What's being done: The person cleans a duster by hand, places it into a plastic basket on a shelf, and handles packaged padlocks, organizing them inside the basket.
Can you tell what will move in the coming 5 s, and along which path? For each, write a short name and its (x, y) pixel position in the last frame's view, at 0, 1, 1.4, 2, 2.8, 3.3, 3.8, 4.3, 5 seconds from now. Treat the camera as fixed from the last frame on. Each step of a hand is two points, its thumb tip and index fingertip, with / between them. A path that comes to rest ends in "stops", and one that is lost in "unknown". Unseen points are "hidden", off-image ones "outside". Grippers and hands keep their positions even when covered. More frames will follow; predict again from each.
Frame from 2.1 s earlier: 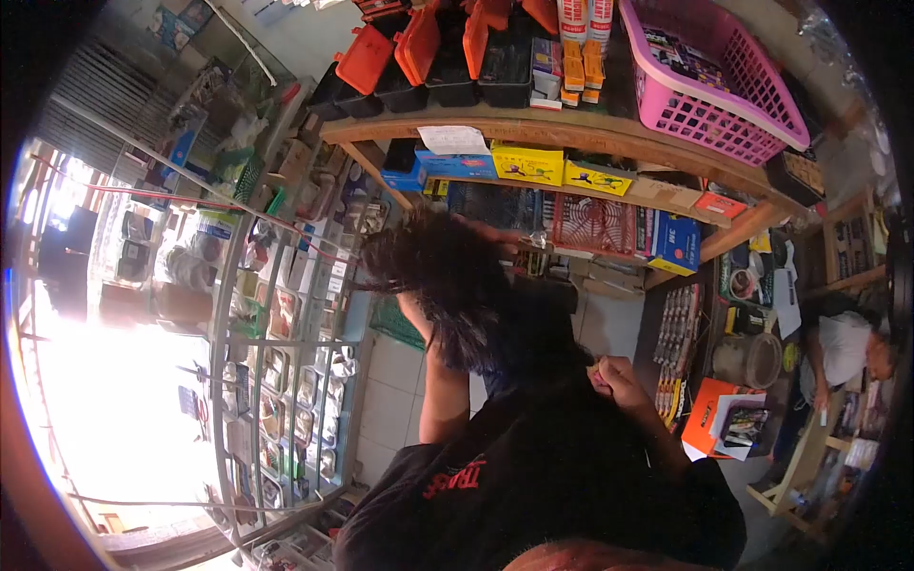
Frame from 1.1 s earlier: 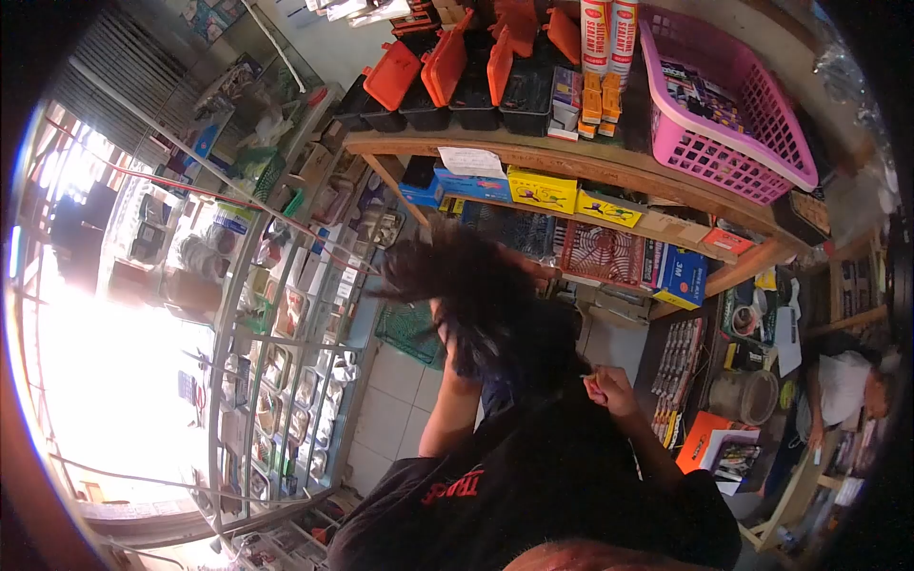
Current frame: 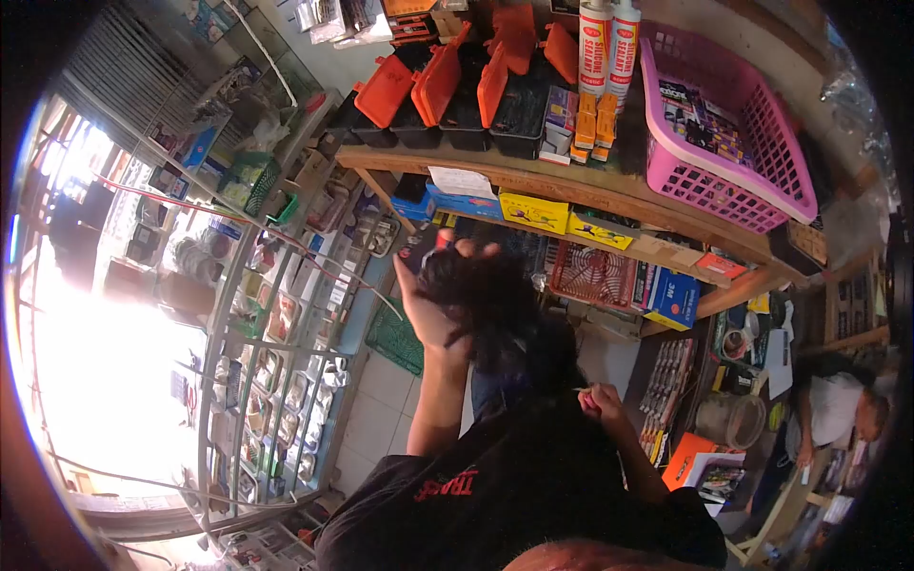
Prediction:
black feather duster with pink handle: (507, 325) (500, 332) (485, 335) (468, 332) (460, 326) (462, 324) (464, 324) (501, 296) (495, 310)
brass padlock in dark blue card pack: (418, 257) (401, 274) (384, 271) hidden hidden hidden hidden hidden hidden
left hand: (394, 254)/(440, 232) (382, 275)/(428, 258) (375, 283)/(408, 257) (378, 313)/(388, 285) (345, 311)/(366, 272) (360, 303)/(378, 268) (392, 319)/(408, 292) (468, 325)/(495, 307) (379, 296)/(424, 255)
right hand: (596, 384)/(589, 409) (592, 390)/(592, 411) (574, 392)/(573, 410) (568, 389)/(560, 415) (559, 386)/(550, 414) (559, 395)/(549, 419) (557, 394)/(546, 421) (579, 397)/(565, 415) (576, 383)/(563, 414)

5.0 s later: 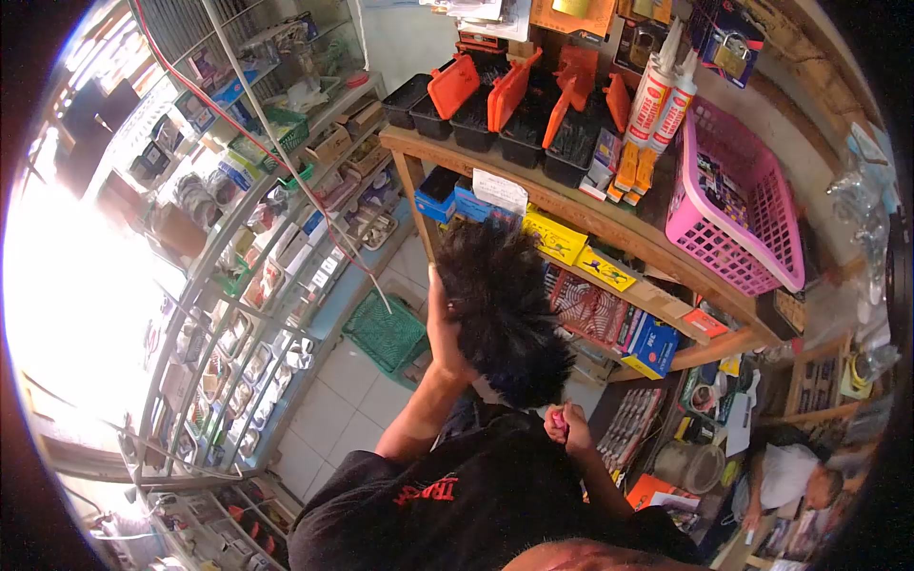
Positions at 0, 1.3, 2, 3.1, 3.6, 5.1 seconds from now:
black feather duster with pink handle: (507, 317) (496, 322) (502, 333) (518, 311) (526, 279) (510, 332)
left hand: (437, 268)/(489, 241) (405, 242)/(465, 222) (384, 239)/(459, 220) (437, 256)/(481, 236) (513, 308)/(514, 277) (363, 238)/(434, 209)
right hand: (572, 398)/(553, 427) (570, 392)/(557, 420) (583, 396)/(566, 423) (572, 387)/(555, 419) (589, 383)/(564, 410) (588, 406)/(574, 426)

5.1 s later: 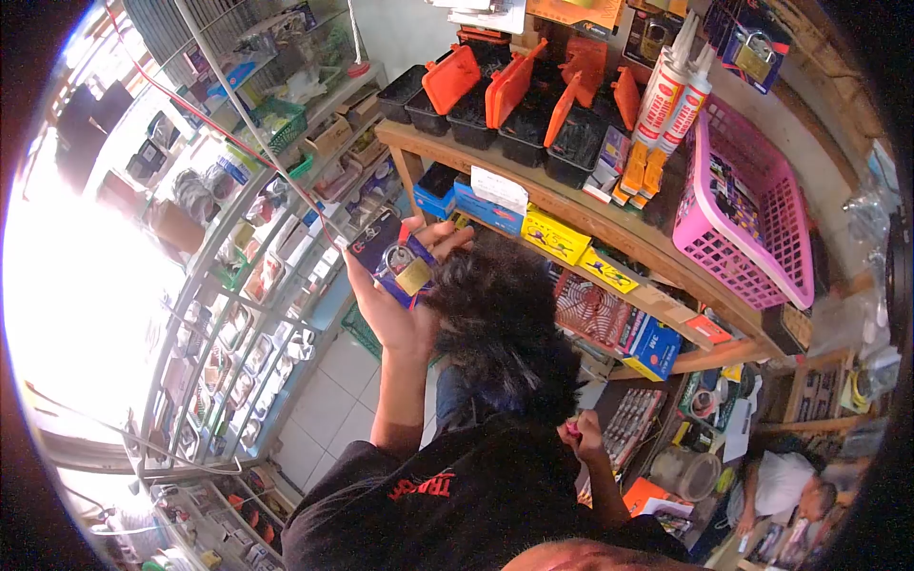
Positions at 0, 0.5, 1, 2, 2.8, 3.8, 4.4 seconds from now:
black feather duster with pink handle: (507, 337) (502, 333) (504, 328) (537, 257) (536, 264) (465, 315) (482, 305)
brass padlock in dark blue card pack: (397, 261) (434, 251) hidden hidden hidden hidden hidden
left hand: (346, 251)/(421, 219) (393, 248)/(483, 235) (447, 268)/(498, 247) (497, 283)/(539, 274) (502, 278)/(543, 277) (435, 257)/(474, 240) (408, 242)/(450, 221)
right hand: (583, 417)/(569, 435) (579, 410)/(570, 432) (571, 402)/(564, 428) (543, 387)/(547, 388) (532, 400)/(529, 398) (529, 421)/(538, 428) (536, 421)/(543, 428)

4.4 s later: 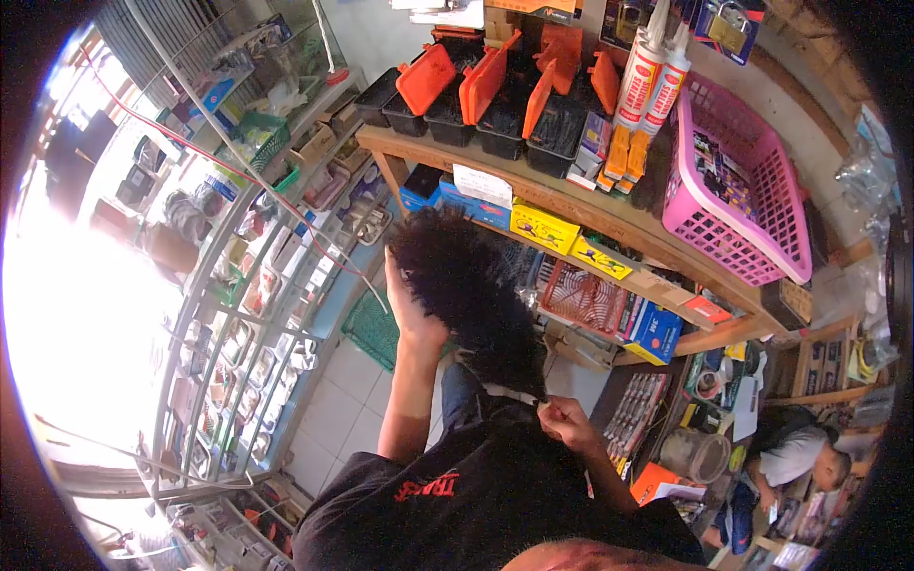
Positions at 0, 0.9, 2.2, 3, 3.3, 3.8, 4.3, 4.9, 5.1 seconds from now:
left hand: (391, 246)/(431, 222) (398, 244)/(439, 221) (383, 254)/(424, 228) (424, 253)/(454, 229) (422, 248)/(462, 229) (423, 242)/(465, 218) (395, 248)/(442, 220) (418, 261)/(475, 234) (386, 254)/(450, 224)

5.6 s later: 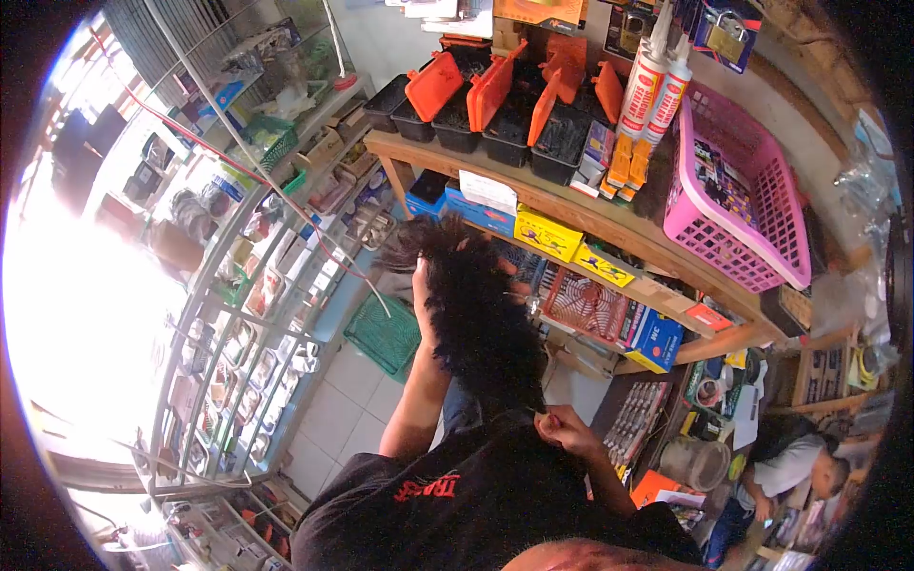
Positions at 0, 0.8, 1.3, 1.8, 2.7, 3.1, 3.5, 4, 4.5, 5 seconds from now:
black feather duster with pink handle: (477, 314) (472, 313) (466, 315) (471, 311) (478, 311) (490, 303) (475, 311) (481, 304) (506, 293) (515, 299)
left hand: (411, 255)/(479, 232) (410, 255)/(475, 237) (418, 263)/(478, 248) (426, 259)/(475, 240) (427, 259)/(485, 243) (431, 247)/(488, 226) (411, 242)/(468, 214) (424, 246)/(476, 217) (448, 262)/(484, 235) (427, 244)/(486, 228)
right hand: (536, 430)/(548, 432) (528, 430)/(543, 430) (527, 426)/(541, 435) (529, 428)/(542, 433) (535, 424)/(550, 430) (543, 423)/(558, 426) (528, 422)/(542, 430) (541, 410)/(551, 421) (550, 402)/(552, 410) (555, 413)/(561, 413)

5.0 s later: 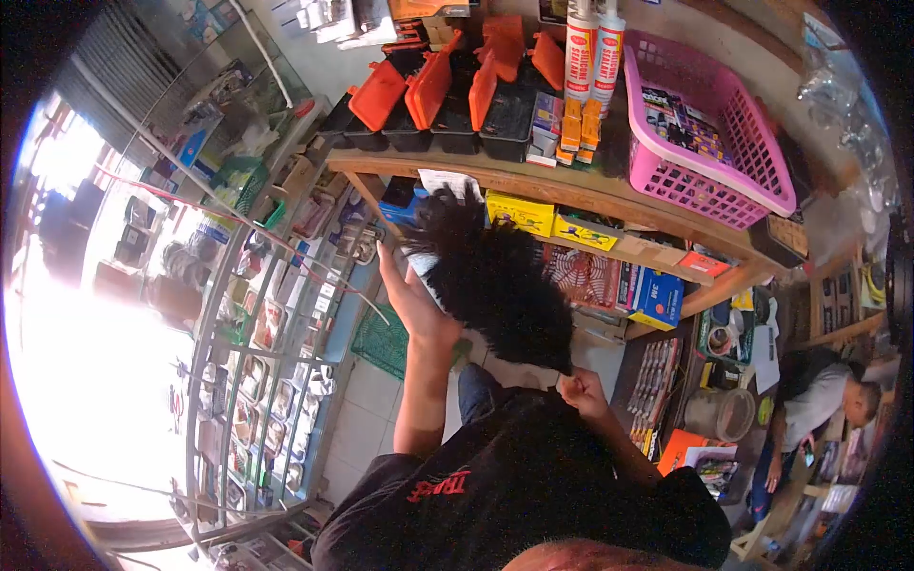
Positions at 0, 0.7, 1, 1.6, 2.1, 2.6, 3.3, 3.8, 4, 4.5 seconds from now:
black feather duster with pink handle: (496, 283) (484, 283) (460, 312) (717, 151) (749, 146) (782, 130) hidden hidden hidden hidden
brass padlock in dark blue card pack: (424, 274) (404, 271) (415, 265) (433, 256) (497, 253) (587, 174) outside outside outside outside
left hand: (384, 246)/(439, 219) (389, 257)/(440, 229) (394, 261)/(434, 230) (413, 247)/(436, 237) (474, 225)/(483, 219) (572, 119)/(555, 126) outside outside outside outside
right hand: (558, 388)/(564, 388) (551, 401)/(564, 409) (543, 419)/(557, 421) (706, 318)/(701, 293) (777, 162)/(751, 198) (685, 177)/(678, 138) unknown

